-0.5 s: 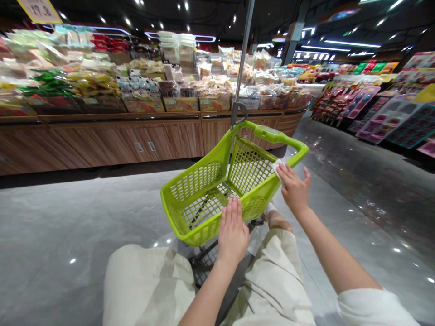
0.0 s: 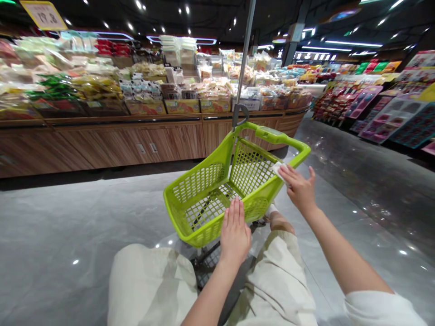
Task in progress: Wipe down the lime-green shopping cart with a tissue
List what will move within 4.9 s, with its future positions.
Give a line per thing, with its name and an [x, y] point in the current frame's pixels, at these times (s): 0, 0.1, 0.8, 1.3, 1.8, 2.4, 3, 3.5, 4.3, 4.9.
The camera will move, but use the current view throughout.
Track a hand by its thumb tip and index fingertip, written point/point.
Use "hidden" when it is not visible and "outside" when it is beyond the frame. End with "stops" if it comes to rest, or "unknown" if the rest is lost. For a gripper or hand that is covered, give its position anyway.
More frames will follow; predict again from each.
white tissue: [278, 168] [280, 167] [265, 178] [278, 168] [273, 173] [247, 193] [250, 191] [239, 195] [276, 173] [278, 170]
right hand: [287, 186]/[273, 172] [285, 187]/[273, 171] [274, 198]/[261, 179] [285, 188]/[273, 172] [285, 189]/[268, 175] [266, 207]/[247, 193] [268, 206]/[250, 191] [257, 214]/[239, 198] [286, 191]/[271, 176] [288, 189]/[273, 173]

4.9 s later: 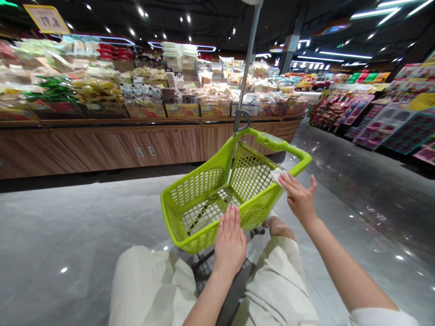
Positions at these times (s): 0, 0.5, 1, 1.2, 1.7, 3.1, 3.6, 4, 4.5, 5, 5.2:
white tissue: [278, 176] [247, 196] [275, 180] [277, 180] [292, 168] [305, 159] [303, 161] [301, 161] [292, 169] [281, 179] [301, 162]
left hand: [240, 230]/[238, 208] [234, 232]/[232, 210] [273, 212]/[273, 187] [276, 215]/[279, 189] [280, 219]/[280, 190] [285, 223]/[281, 190] unknown
right hand: [289, 195]/[274, 179] [268, 211]/[249, 197] [284, 200]/[268, 184] [303, 191]/[282, 178] [308, 182]/[290, 169] [312, 176]/[298, 162] [309, 180]/[295, 164] [310, 182]/[295, 165] [305, 188]/[290, 171] [299, 191]/[283, 177] [311, 183]/[296, 168]

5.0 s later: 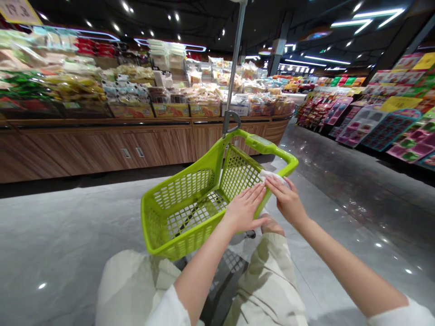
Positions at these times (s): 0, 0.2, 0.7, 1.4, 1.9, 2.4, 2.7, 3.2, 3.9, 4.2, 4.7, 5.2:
white tissue: [268, 177] [287, 159] [285, 161] [285, 160] [288, 159] [271, 173] [292, 156] [278, 166] [288, 157] [273, 171] [285, 160] [287, 160]
left hand: [272, 221]/[267, 188] [271, 219]/[267, 188] [263, 207]/[267, 189] stops
right hand: [285, 188]/[269, 175] [296, 179]/[282, 165] [294, 179]/[280, 166] [295, 179]/[281, 166] [293, 180]/[281, 164] [287, 186]/[273, 171] [298, 177]/[285, 161] [289, 181]/[275, 167] [297, 177]/[283, 165] [291, 186]/[274, 173] [296, 181]/[281, 166] [296, 179]/[283, 165]

